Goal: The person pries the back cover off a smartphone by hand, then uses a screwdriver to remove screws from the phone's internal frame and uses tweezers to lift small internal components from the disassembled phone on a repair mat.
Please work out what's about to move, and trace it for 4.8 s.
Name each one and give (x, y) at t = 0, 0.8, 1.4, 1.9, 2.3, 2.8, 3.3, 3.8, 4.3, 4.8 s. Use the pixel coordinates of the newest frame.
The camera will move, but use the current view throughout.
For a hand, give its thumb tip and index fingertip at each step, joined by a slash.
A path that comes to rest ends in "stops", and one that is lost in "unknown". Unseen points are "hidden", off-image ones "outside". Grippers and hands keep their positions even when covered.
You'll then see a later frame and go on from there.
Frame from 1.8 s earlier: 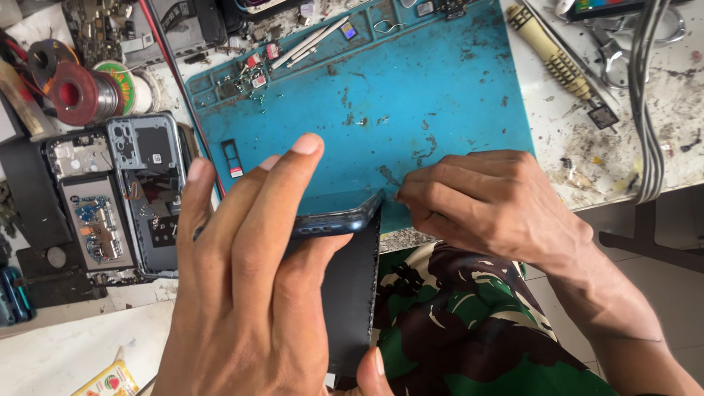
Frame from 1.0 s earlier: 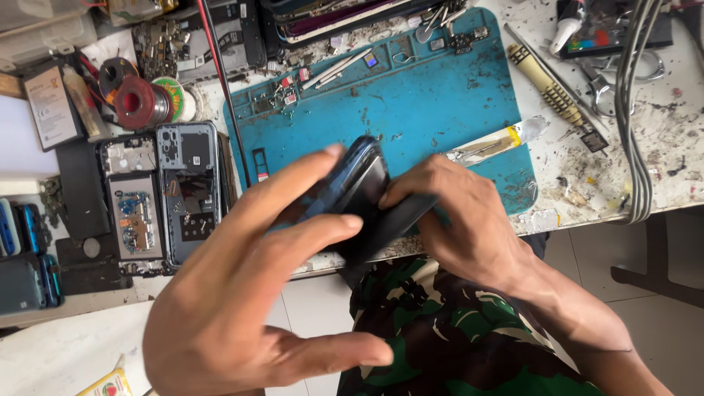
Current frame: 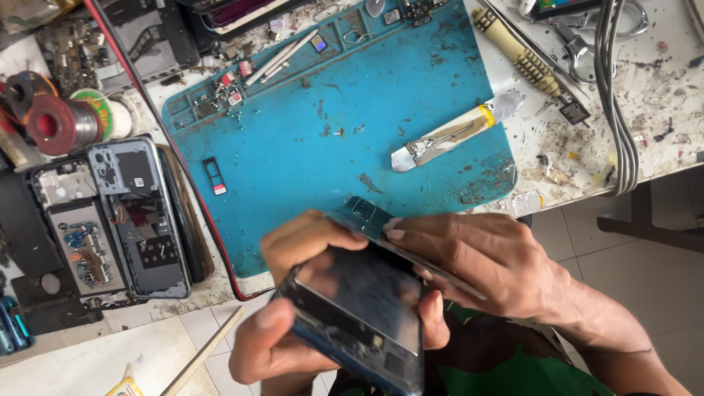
dark blue smartphone body: (354, 314) (333, 310) (348, 328) (357, 312) (354, 309) (354, 311) (350, 308) (355, 302) (357, 302) (350, 310)
phone back cover: (401, 244) (363, 242) (370, 257) (384, 249) (386, 236) (382, 226) (378, 226) (387, 222) (379, 232) (381, 237)
flat metal pry blade with yellow tape: (454, 132) (439, 205) (427, 259) (422, 263) (428, 253) (429, 261) (430, 269) (434, 268) (425, 253) (447, 247)
left hand: (428, 292)/(282, 319) (320, 258)/(413, 237) (375, 377)/(337, 305) (326, 337)/(310, 321) (435, 367)/(379, 259) (388, 337)/(374, 239) (421, 355)/(371, 242) (427, 350)/(324, 297) (434, 353)/(326, 287) (441, 340)/(309, 308)
right hand: (421, 275)/(411, 238) (450, 179)/(434, 164) (439, 280)/(437, 260) (441, 279)/(435, 251) (448, 269)/(443, 247) (447, 267)/(457, 254) (446, 272)/(452, 258) (457, 274)/(461, 266) (446, 261)/(439, 238) (472, 256)/(456, 233)

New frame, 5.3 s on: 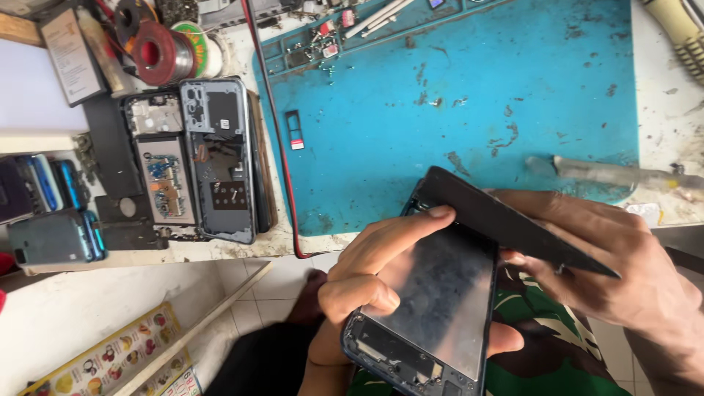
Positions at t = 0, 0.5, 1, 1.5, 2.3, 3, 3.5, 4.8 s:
dark blue smartphone body: (429, 297) (429, 295) (427, 292) (425, 299) (427, 297) (425, 293) (426, 289) (434, 280)
phone back cover: (500, 222) (484, 214) (483, 199) (475, 201) (489, 206) (490, 218) (547, 97) (540, 116)
left hand: (521, 335)/(389, 283) (521, 337)/(388, 290) (516, 334)/(390, 292) (485, 324)/(427, 186) (510, 339)/(402, 250) (506, 334)/(410, 215) (517, 328)/(386, 271) (540, 282)/(420, 217)
right hand: (509, 264)/(499, 223) (505, 231)/(516, 225) (512, 229)/(516, 211) (458, 248)/(455, 211) (460, 219)/(456, 220) (498, 235)/(501, 203) (519, 195)/(548, 186) (680, 111)/(695, 115)

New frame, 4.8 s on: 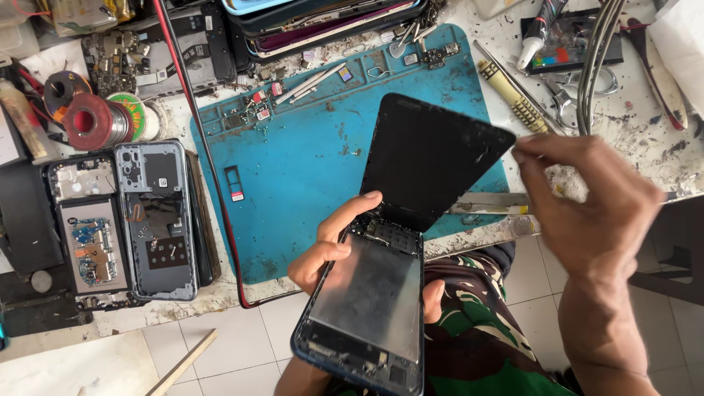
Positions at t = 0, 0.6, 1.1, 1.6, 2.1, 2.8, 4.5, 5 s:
dark blue smartphone body: (368, 299) (354, 309) (328, 330) (215, 312) (197, 297) (186, 247) (267, 255) (253, 234)
phone back cover: (429, 157) (441, 164) (488, 135) (481, 209) (456, 216) (491, 200) hidden hidden
left hand: (452, 287)/(350, 244) (430, 304)/(338, 284) (383, 388)/(250, 350) (152, 395)/(184, 277) (129, 377)/(176, 271) (82, 250)/(169, 176) (119, 229)/(307, 145) (131, 291)/(239, 129)
right hand: (518, 149)/(525, 151) (430, 236)/(442, 223) (454, 230)/(445, 202) (487, 221)/(453, 205) (464, 221)/(418, 219) (497, 207)/(492, 184) unknown

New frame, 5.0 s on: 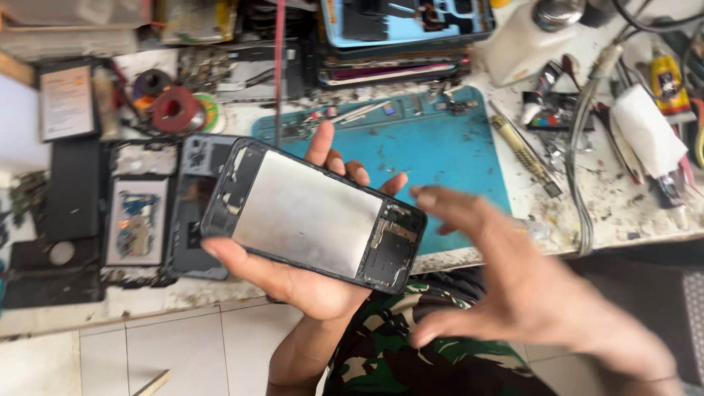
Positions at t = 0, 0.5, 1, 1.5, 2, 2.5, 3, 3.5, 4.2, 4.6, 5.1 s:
dark blue smartphone body: (316, 215) (365, 240) (371, 248) (363, 241) (383, 221) (388, 211) (387, 206) (393, 201) stops
flat metal pry blade with yellow tape: (504, 212) (504, 212) (504, 212) (504, 212) (514, 204) (536, 166) hidden hidden hidden hidden hidden
cream-handled screwdriver: (519, 146) (519, 146) (519, 146) (519, 145) (528, 181) (564, 216) (538, 166) (493, 137) (485, 148) (470, 170) (486, 187)
left hand: (203, 247)/(320, 130) (331, 239)/(341, 194) (365, 255)/(351, 203) (370, 261)/(344, 200) (374, 259)/(354, 193) (287, 236)/(325, 178) (382, 259)/(322, 186) (384, 257)/(329, 180) (368, 263)/(316, 185) (373, 261)/(320, 184) (368, 268)/(319, 181)
right hand: (417, 328)/(425, 194) (462, 265)/(467, 202) (515, 192)/(526, 173) (532, 166)/(539, 153) (499, 209)/(547, 178) (524, 212)/(532, 198) (492, 187)/(598, 121) (466, 168)/(540, 94) (458, 174)/(525, 114) (453, 194)/(476, 146) (510, 179)/(480, 182)

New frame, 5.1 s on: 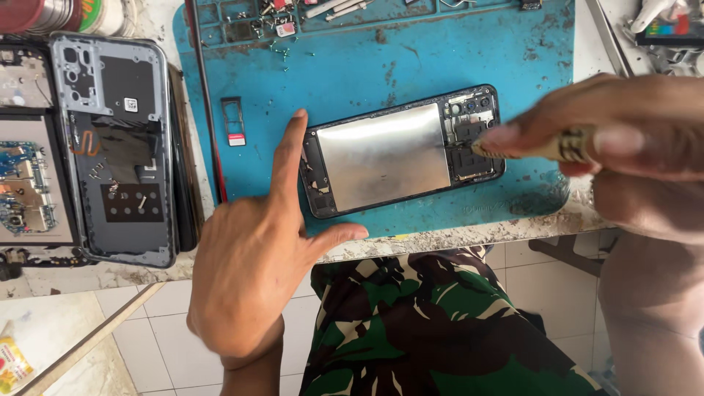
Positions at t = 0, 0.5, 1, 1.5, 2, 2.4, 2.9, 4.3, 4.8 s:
cream-handled screwdriver: (544, 145) (545, 133) (541, 136) (527, 121) (562, 91) (541, 85) (538, 90) (531, 151) (547, 113)
left hand: (359, 236)/(293, 113) (456, 229)/(444, 186) (458, 232)/(445, 183) (455, 232)/(443, 187) (444, 186)/(430, 152) (459, 182)/(442, 131) (458, 181)/(442, 131) (459, 181)/(441, 128) (442, 173)/(437, 143)
right hand: (591, 142)/(533, 133) (575, 154)/(585, 133) (568, 123)/(567, 140) (525, 134)/(559, 88) (547, 106)/outside (520, 107)/(615, 21) (536, 106)/(607, 33) (532, 185)/(554, 154) (543, 117)/(625, 30)

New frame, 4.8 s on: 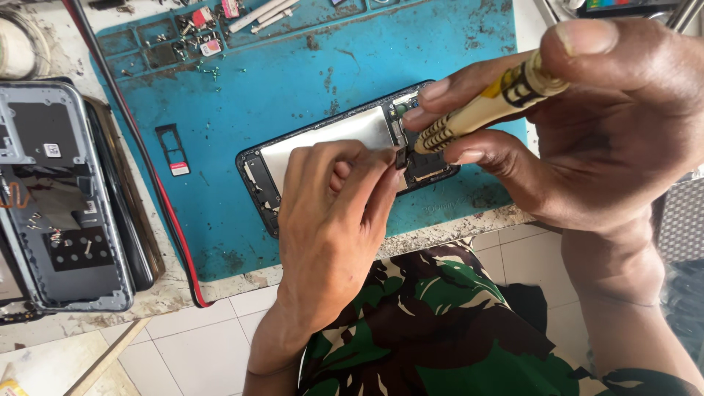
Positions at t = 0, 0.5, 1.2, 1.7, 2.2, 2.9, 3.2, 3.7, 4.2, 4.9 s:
cream-handled screwdriver: (484, 108) (457, 103) (491, 54) (482, 84) stops
long metal tweezers: outside outside outside outside (596, 28) (577, 29) (568, 32) (542, 28) (552, 105) (559, 168)
left hand: (401, 173)/(389, 145) (381, 170)/(375, 151) (392, 165)/(385, 147) (252, 140)/(246, 121) (282, 103)/(279, 91) (229, 53)/(224, 20) (349, 191)/(338, 159) (429, 193)/(380, 114) (425, 213)/(391, 141) (415, 219)/(384, 149)
right hand: (484, 110)/(541, 16) (466, 142)/(411, 136) (485, 105)/(475, 69) (553, 88)/(560, 78) (590, 92)/(596, 83) (594, 108)/(586, 90) (595, 110)/(595, 83) (566, 34)/(569, 9) (613, 157)/(623, 119) (561, 181)/(576, 179)

